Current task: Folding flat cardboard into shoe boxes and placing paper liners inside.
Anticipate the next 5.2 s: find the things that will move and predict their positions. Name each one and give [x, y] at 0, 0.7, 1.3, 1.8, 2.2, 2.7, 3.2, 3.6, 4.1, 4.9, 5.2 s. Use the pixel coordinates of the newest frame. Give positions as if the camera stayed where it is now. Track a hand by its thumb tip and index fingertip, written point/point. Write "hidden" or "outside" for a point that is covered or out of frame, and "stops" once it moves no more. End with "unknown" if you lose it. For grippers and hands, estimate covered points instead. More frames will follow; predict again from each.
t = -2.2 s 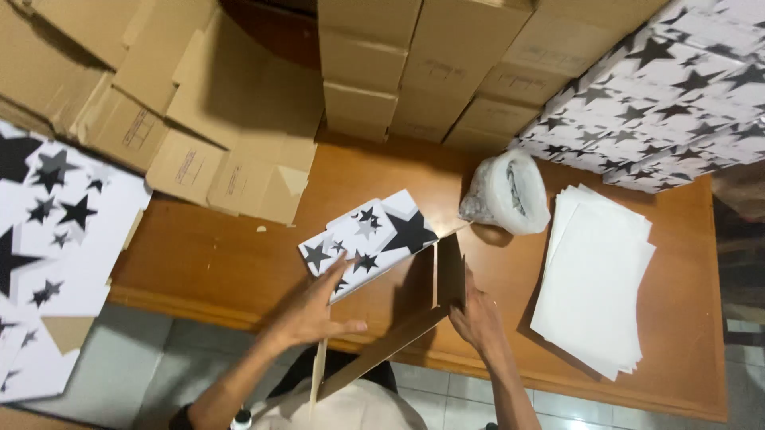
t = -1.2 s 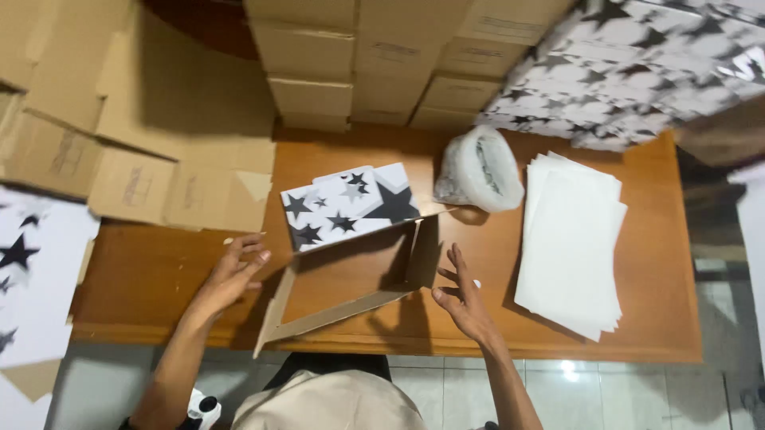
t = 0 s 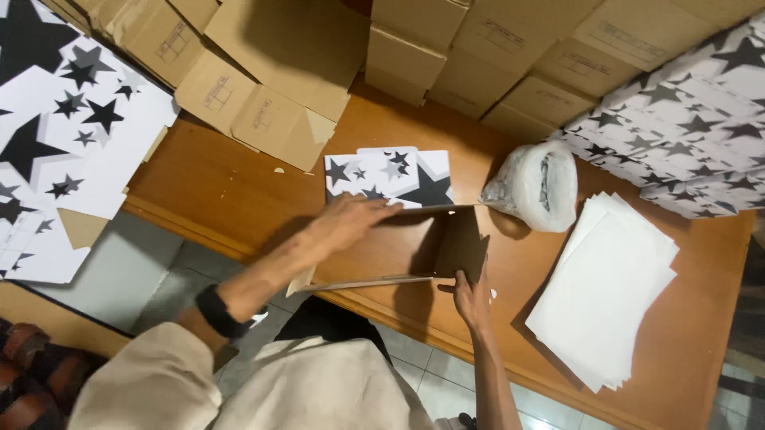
star-patterned shoe box: [394, 233] [389, 223] [386, 221] [383, 214] [388, 213] [396, 217] [400, 217] [401, 223] [395, 223] [423, 229] [388, 222]
left hand: [364, 224]/[399, 201] [367, 237]/[373, 225] [314, 212]/[294, 177] [333, 214]/[296, 173] [334, 209]/[309, 185] [348, 227]/[324, 182] [337, 228]/[323, 182] [352, 233]/[321, 189] [329, 220]/[313, 192] [324, 209]/[327, 199] [320, 235]/[306, 205]
right hand: [460, 269]/[463, 252] [449, 276]/[470, 238] [429, 261]/[430, 237] [417, 265]/[441, 226] [410, 282]/[459, 209] [400, 286]/[450, 217] [429, 281]/[468, 235] [413, 265]/[457, 241] [445, 261]/[479, 243] [352, 292]/[356, 233] [414, 260]/[415, 238]

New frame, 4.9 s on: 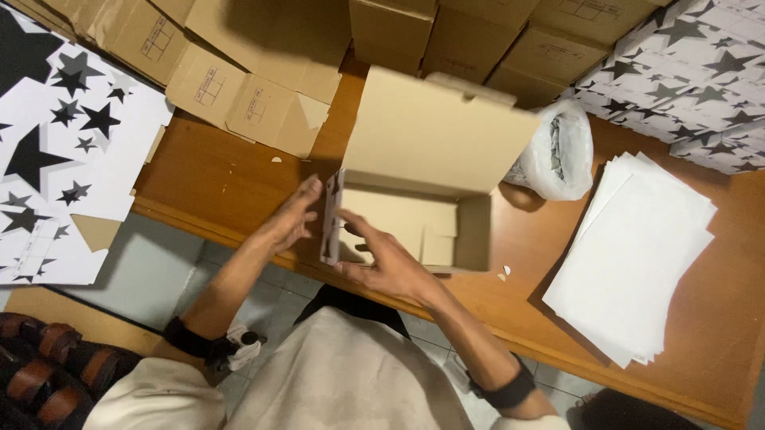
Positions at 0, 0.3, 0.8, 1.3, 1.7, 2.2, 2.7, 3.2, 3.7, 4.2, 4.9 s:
star-patterned shoe box: [416, 201] [392, 200] [408, 181] stops
white paper liner sheet: [630, 257] [630, 257] [639, 259] [598, 260] [459, 235] [392, 192] [379, 201] [386, 212] [403, 183] [439, 189] [450, 204]
left hand: [320, 188]/[327, 179] [322, 217]/[308, 187] [422, 238]/[414, 190] [493, 260]/[486, 247] [398, 214]/[398, 199] [368, 192]/[353, 186] [367, 205]/[374, 193] [359, 229]/[378, 220] [381, 201]/[391, 170] [388, 205]/[393, 175] [390, 196]/[393, 156]
right hand: [342, 266]/[345, 208] [414, 235]/[414, 214] [544, 286]/[573, 279] [526, 285]/[535, 267] [386, 293]/[388, 264] [429, 224]/[450, 200] [435, 232]/[439, 213] [417, 245]/[410, 220] [491, 205]/[501, 188] [544, 163]/[543, 149] [525, 181]/[525, 171]

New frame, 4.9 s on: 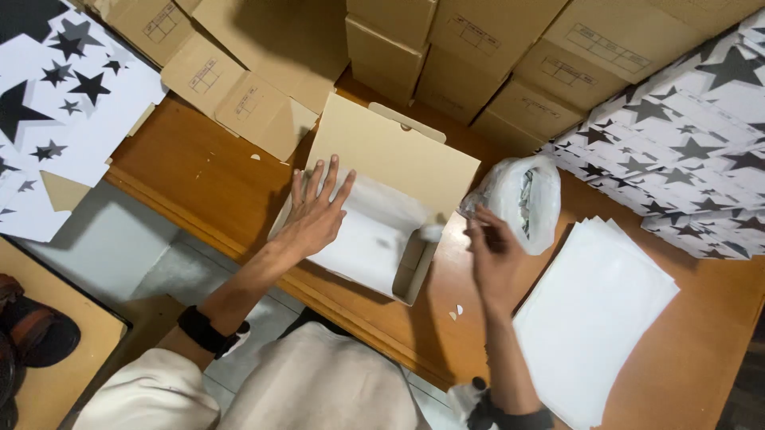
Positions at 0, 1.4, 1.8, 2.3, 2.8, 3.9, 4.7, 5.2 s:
star-patterned shoe box: [373, 213] [373, 213] [373, 213] [344, 224] [348, 236] [350, 234] [348, 214] [354, 213]
white paper liner sheet: [365, 236] [232, 181] [221, 198] [221, 198] [221, 198] [221, 198] hidden hidden
left hand: [343, 214]/[352, 175] [316, 203]/[333, 177] [307, 183]/[301, 150] [280, 138]/[296, 121] [285, 222]/[288, 176] [297, 175]/[303, 156] [298, 213]/[308, 186] [311, 248]/[318, 194]
right hand: [477, 225]/[480, 214] [390, 245]/[385, 230] [419, 217]/[458, 204] [469, 238]/[463, 225] [400, 282]/[438, 252] [436, 247]/[455, 226] [406, 252]/[408, 237] [374, 269]/[393, 252]

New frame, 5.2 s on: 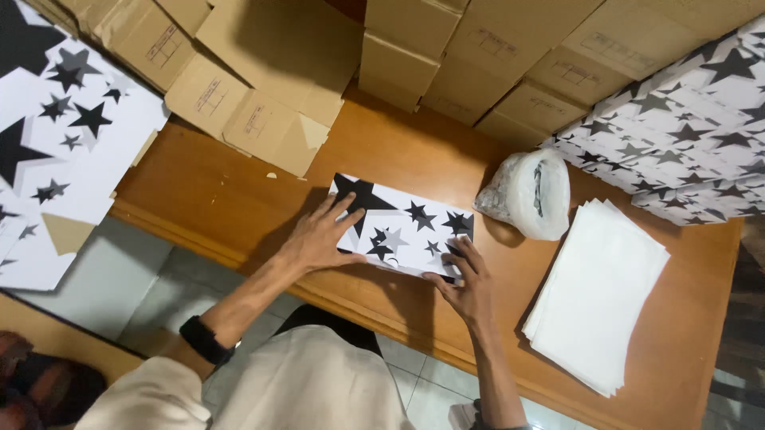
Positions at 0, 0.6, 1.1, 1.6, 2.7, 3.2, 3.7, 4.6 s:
star-patterned shoe box: [400, 229] [404, 218] [400, 212] [398, 211] [399, 207] [399, 214] [401, 203] [401, 203]
left hand: [365, 268]/[361, 215] [366, 247]/[364, 216] [348, 224]/[323, 192] [340, 224]/[315, 192] [339, 220]/[325, 199] [372, 245]/[365, 207] [370, 244]/[375, 212] [377, 238]/[377, 202]
right hand: [429, 279]/[445, 261] [430, 266]/[440, 256] [430, 262]/[458, 235] [413, 262]/[430, 245] [420, 262]/[408, 240] [393, 251]/[397, 244] [434, 250]/[443, 233] [392, 248]/[392, 231]

